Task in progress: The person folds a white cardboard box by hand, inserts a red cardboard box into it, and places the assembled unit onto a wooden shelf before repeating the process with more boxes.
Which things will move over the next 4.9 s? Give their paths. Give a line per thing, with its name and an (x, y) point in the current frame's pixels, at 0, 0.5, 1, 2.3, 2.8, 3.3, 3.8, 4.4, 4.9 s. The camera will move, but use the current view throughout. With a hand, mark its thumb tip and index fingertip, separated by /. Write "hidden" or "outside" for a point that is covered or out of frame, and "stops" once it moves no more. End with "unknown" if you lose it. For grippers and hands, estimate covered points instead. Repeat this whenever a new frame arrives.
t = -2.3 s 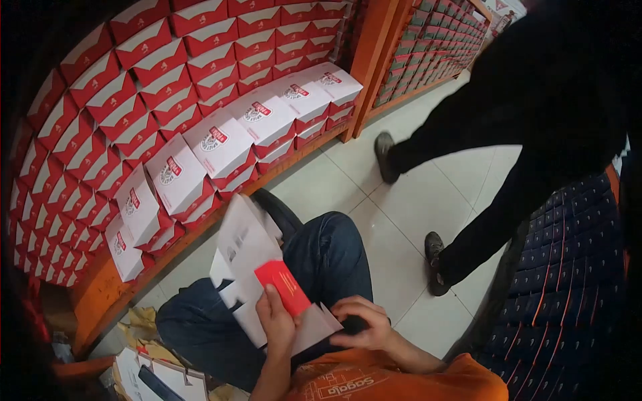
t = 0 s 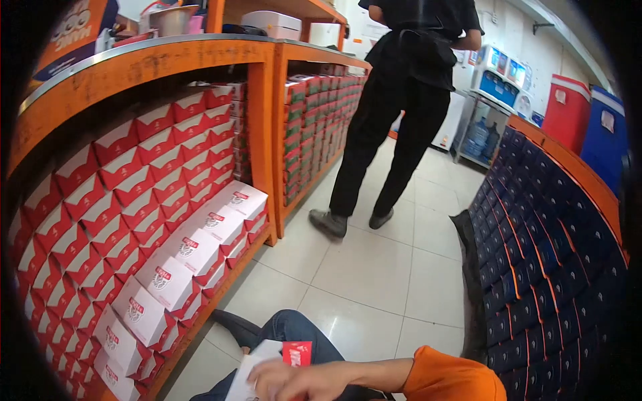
red and white cardboard food box: (273, 363) (290, 366) hidden (270, 369) (248, 391) outside stops

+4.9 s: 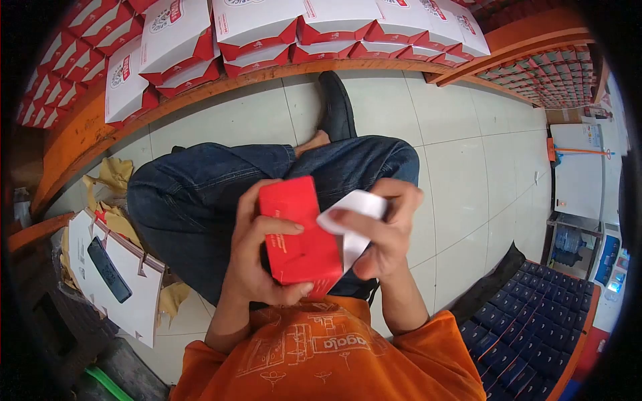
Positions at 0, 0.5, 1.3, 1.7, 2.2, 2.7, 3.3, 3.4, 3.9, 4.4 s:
red and white cardboard food box: (313, 236) (278, 228) (108, 175) (143, 193) (144, 178) (99, 85) (123, 57) stops
left hand: (310, 277)/(295, 218) (207, 213)/(230, 178) (87, 202)/(70, 178) (135, 232)/(88, 190) (108, 187)/(81, 166) (82, 108)/(86, 99) (102, 63)/(116, 62) (101, 58)/(117, 57) (96, 205)/(82, 200) (120, 287)/(82, 282)
right hand: (348, 283)/(343, 212) (330, 242)/(335, 188) (149, 194)/(169, 168) (188, 212)/(169, 182) (186, 176)/(188, 130) (159, 179)/(179, 137) (296, 215)/(303, 202) (297, 215)/(303, 203) (293, 208)/(295, 207) (228, 205)/(232, 206)

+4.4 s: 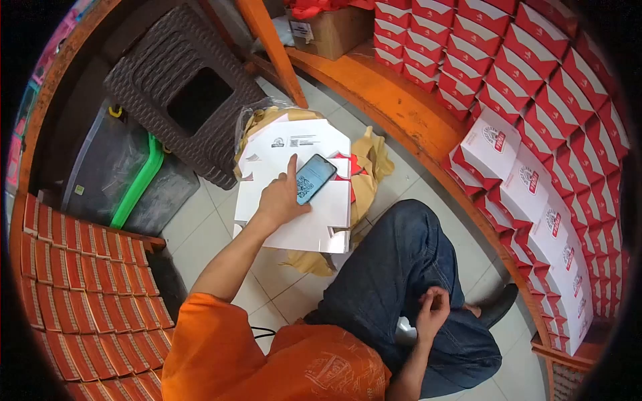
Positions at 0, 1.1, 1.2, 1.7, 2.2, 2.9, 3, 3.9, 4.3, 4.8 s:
black smartphone: (312, 178) (74, 28) (65, 43) hidden hidden hidden hidden hidden hidden hidden
bunch of flat white box blanks: (295, 185) (295, 185) (295, 185) (296, 184) (295, 188) (263, 170) (235, 174) (221, 226) (227, 186) (322, 160)
right hand: (431, 290)/(429, 292) (429, 298)/(429, 298) (431, 294)/(429, 296) (332, 201)/(358, 189) (333, 204)/(352, 199) (297, 206)/(305, 196) (290, 217)/(297, 205) (307, 206)/(312, 184) (305, 185)/(315, 171) (384, 223)/(397, 208)

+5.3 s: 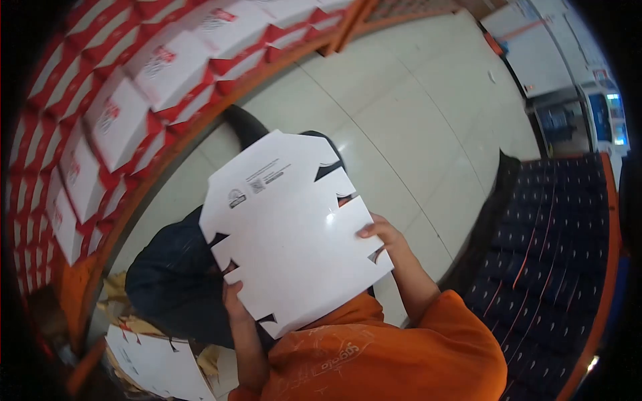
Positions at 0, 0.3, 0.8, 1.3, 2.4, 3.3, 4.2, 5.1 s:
bunch of flat white box blanks: (291, 231) (311, 190) (307, 186) (299, 194) (322, 185) (297, 187) (322, 195) (282, 178)
left hand: (237, 283)/(233, 262) (255, 239)/(253, 228) (266, 239)/(263, 223) (250, 251)/(268, 230) (279, 223)/(264, 211) (236, 228)/(260, 207) (211, 155)/(255, 147) (228, 166)/(237, 162)
right hand: (360, 232)/(341, 209) (383, 202)/(368, 185) (362, 191)/(361, 188) (373, 189)/(353, 194) (399, 198)/(368, 202) (342, 166)/(343, 168) (407, 152)/(375, 150) (336, 112)/(335, 119)

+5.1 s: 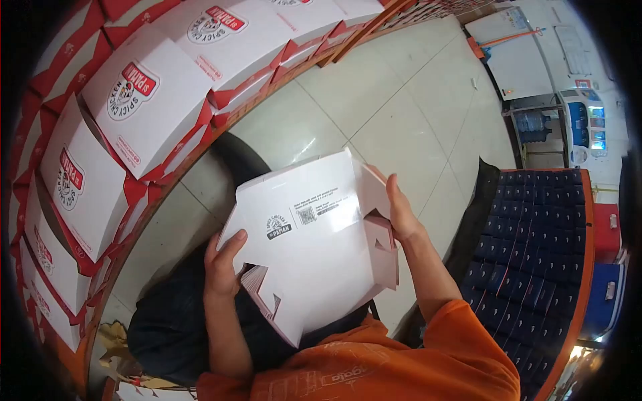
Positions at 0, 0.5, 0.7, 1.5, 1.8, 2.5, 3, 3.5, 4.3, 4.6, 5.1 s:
bunch of flat white box blanks: (311, 246) (320, 234) (305, 231) (338, 259) (361, 248) (341, 259) (318, 248) (317, 223) (330, 201) (339, 214) (344, 232)
left hand: (241, 231)/(244, 217) (253, 220)/(248, 217) (249, 235)/(246, 228) (269, 226)/(259, 206) (322, 199)/(266, 194) (276, 249)/(264, 222) (297, 318)/(279, 304) (306, 298)/(300, 286) (330, 275)/(296, 272) (316, 296)/(294, 285) (347, 299)/(350, 277)
right hand: (380, 180)/(358, 168) (347, 174)/(357, 154) (311, 178)/(348, 159) (423, 198)/(374, 175) (428, 187)/(381, 173) (372, 187)/(365, 175) (384, 302)/(372, 286) (343, 265)/(362, 245) (407, 277)/(392, 250) (385, 282)/(388, 261) (380, 273)/(374, 261)

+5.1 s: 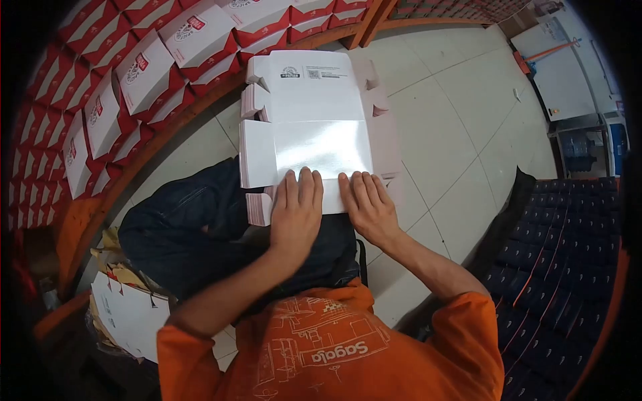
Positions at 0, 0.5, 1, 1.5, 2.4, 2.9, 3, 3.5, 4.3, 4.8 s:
bunch of flat white box blanks: (316, 132) (329, 174) (326, 160) (324, 187) (325, 151) (303, 143) (308, 138) (316, 197) (309, 235) (321, 240)
left hand: (314, 210)/(315, 177) (326, 254)/(306, 242) (324, 199)/(319, 184) (253, 225)/(266, 213) (281, 182)/(277, 169) (287, 185)/(247, 171) (288, 178)/(249, 167) (248, 206)/(260, 199) (266, 208)/(265, 192) (299, 174)/(295, 185)
right hand: (357, 198)/(348, 175) (348, 258)/(357, 241) (345, 206)/(350, 186) (388, 229)/(374, 209) (376, 173)/(397, 153) (286, 149)/(287, 117) (289, 143)/(292, 110) (310, 274)/(333, 251) (324, 221)/(303, 194) (325, 209)/(334, 190)

